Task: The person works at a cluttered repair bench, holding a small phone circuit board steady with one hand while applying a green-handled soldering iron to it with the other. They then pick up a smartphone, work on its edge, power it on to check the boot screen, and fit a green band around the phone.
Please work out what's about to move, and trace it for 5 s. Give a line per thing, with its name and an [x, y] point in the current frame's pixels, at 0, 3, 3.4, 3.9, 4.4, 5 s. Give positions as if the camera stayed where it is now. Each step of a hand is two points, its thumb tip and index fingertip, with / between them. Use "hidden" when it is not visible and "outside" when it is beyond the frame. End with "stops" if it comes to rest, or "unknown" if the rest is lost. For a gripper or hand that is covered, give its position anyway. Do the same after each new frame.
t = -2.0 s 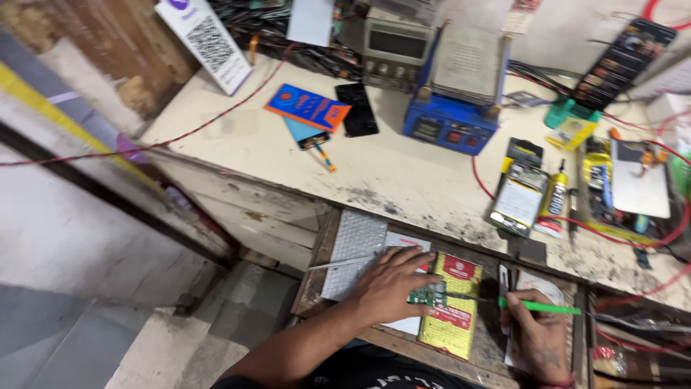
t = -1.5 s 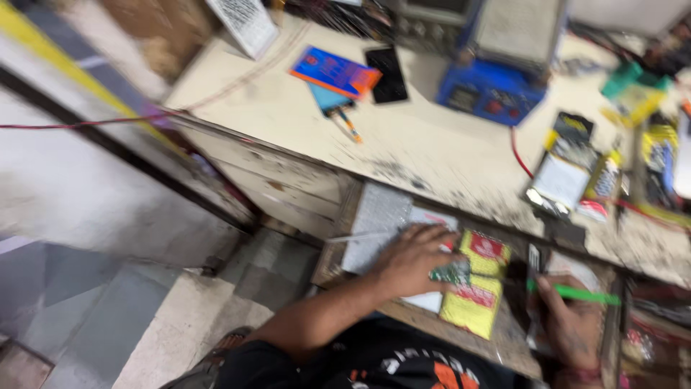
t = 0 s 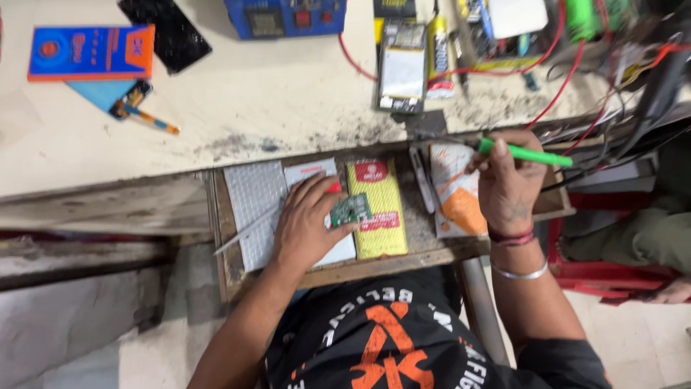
green-handled soldering iron: [507, 150] hidden hidden outside hidden hidden
green-edged smartphone with open back: [403, 67] [403, 67] [403, 67] [411, 50] [409, 88] [372, 196]
left hand: [355, 225]/[342, 195] [358, 228]/[349, 192] [357, 226]/[348, 190] [354, 222]/[346, 187] [332, 197]/[331, 176] [345, 173]/[356, 173]

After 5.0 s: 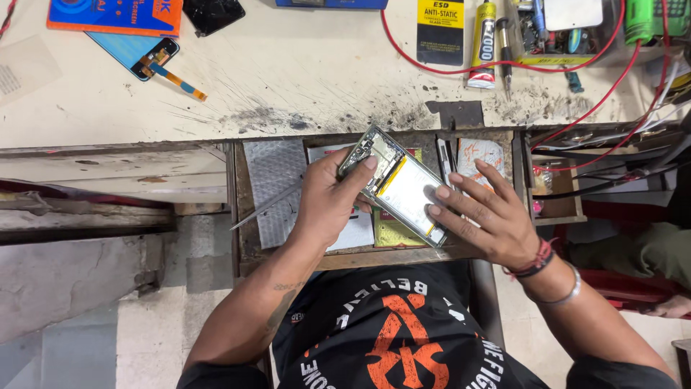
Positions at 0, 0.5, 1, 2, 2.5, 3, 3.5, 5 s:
green-edged smartphone with open back: [397, 186] [400, 192] [401, 195] [404, 196] [401, 204] [394, 210] [398, 207] [402, 196]
left hand: [373, 160]/[383, 161] [387, 177]/[390, 163] [391, 183]/[392, 168] [400, 187]/[402, 173] [393, 192]/[393, 187] [377, 199]/[378, 188] [383, 195]/[384, 183] [395, 184]/[397, 173]
right hand: [444, 226]/[433, 207] [399, 243]/[413, 172] [403, 239]/[413, 176] [410, 238]/[421, 184] [400, 252]/[416, 186] [396, 255]/[405, 196] [399, 250]/[415, 192] [403, 238]/[397, 197]

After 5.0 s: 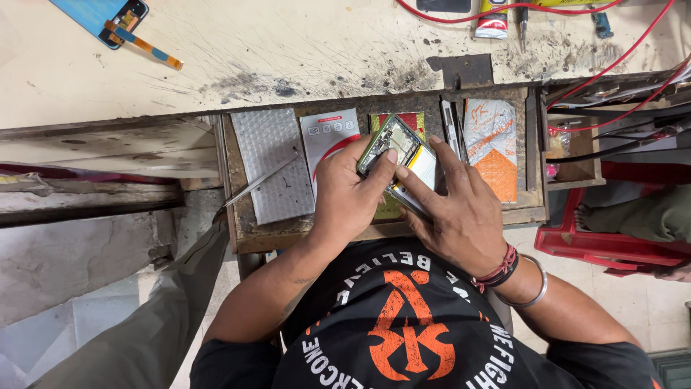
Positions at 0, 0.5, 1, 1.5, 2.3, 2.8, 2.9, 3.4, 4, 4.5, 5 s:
left hand: [394, 151]/[396, 139] [409, 190]/[385, 125] [425, 190]/[389, 122] [417, 188]/[384, 128] [429, 183]/[392, 132] [432, 179]/[393, 133] [431, 180]/[393, 134] [427, 184]/[387, 132] [428, 180]/[384, 128] stops
right hand: [404, 209]/[396, 165] [419, 213]/[410, 160] [421, 214]/[412, 162] [411, 214]/[401, 161] [415, 212]/[406, 158] [416, 210]/[410, 158] [414, 211]/[409, 159] [410, 211]/[405, 159] [414, 208]/[405, 155] stops

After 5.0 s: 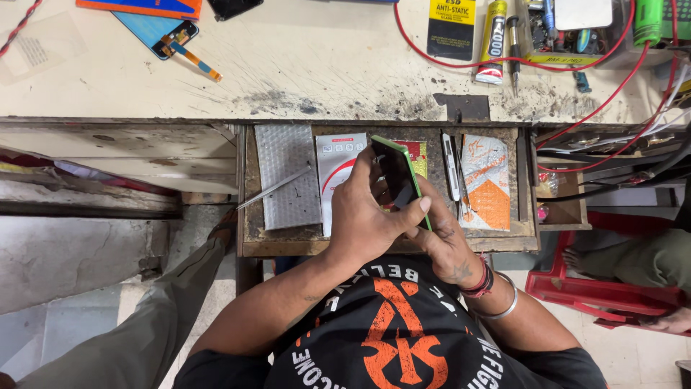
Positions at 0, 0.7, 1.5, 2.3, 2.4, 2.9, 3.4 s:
green-edged smartphone with open back: [398, 180] [403, 179] [404, 202] [375, 217] [369, 215] [358, 204] [335, 210]
left hand: [430, 201]/[388, 150] [430, 198]/[390, 149] [394, 197]/[396, 176] [377, 217]/[377, 204] [368, 216]/[367, 204] [358, 200]/[353, 196] [331, 206]/[324, 188]
right hand: [415, 231]/[409, 177] [416, 230]/[412, 176] [430, 236]/[396, 194] [423, 254]/[387, 200] [450, 237]/[409, 198] [591, 199]/[581, 188] [561, 209]/[556, 208]

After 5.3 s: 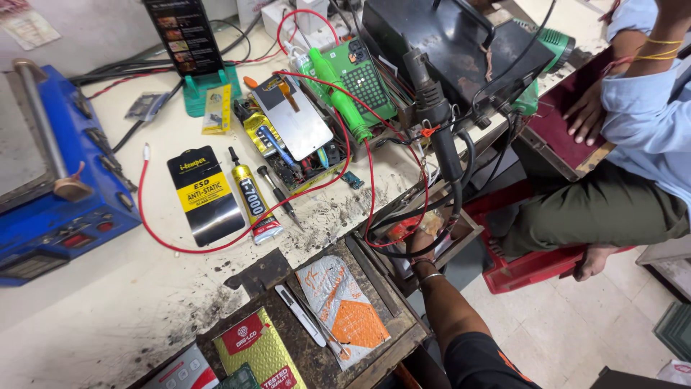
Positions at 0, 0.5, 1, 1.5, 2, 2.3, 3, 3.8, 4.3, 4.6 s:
green rubber band: hidden hidden hidden [450, 242] [336, 298] [265, 342] [249, 351] [248, 325] [245, 349] [267, 365]
orange rubber band: hidden hidden hidden [447, 246] [311, 347] hidden hidden hidden outside outside
right hand: [401, 222]/[403, 217] [408, 223]/[411, 227] [415, 233]/[422, 225] [448, 229]/[448, 226] [348, 289]/[347, 282] [281, 341]/[276, 333] [258, 353]/[260, 346] [265, 320]/[265, 308] [270, 364]/[255, 350] [268, 345]/[263, 363]

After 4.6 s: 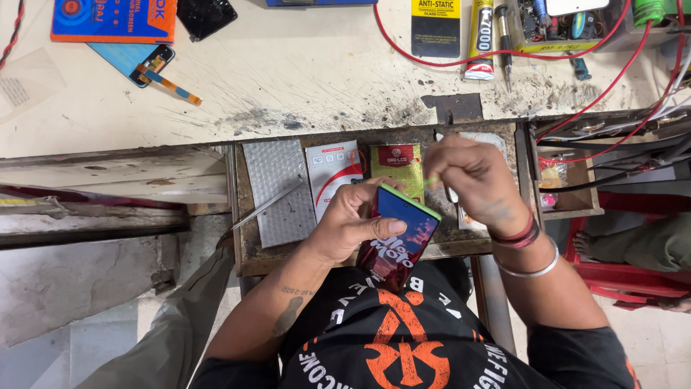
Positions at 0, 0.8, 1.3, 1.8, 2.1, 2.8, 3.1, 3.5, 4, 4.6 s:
green-edged smartphone with open back: [396, 236] [408, 224] [405, 218] [397, 227] [395, 229] [411, 204] [404, 197] [399, 210] [386, 197] [376, 190]
green rubber band: [425, 186] [414, 222] [404, 205] [437, 212] [440, 211] [493, 145] [438, 186] [414, 212] [388, 188] [375, 158]
left hand: [399, 229]/[403, 214] [412, 230]/[408, 221] [403, 227]/[405, 211] [401, 235]/[410, 219] [396, 240]/[411, 224] [411, 205]/[405, 191] [402, 201]/[399, 186] [402, 218]/[394, 214] [398, 211]/[384, 205] [381, 179]/[372, 153]
right hand: [433, 172]/[425, 182] [419, 258]/[407, 200] [431, 233]/[412, 197] [439, 226]/[445, 198] [444, 221]/[452, 203] [513, 135]/[536, 93] [421, 232]/[409, 150] [413, 251]/[389, 179] [416, 195]/[400, 183] [394, 216]/[388, 211]

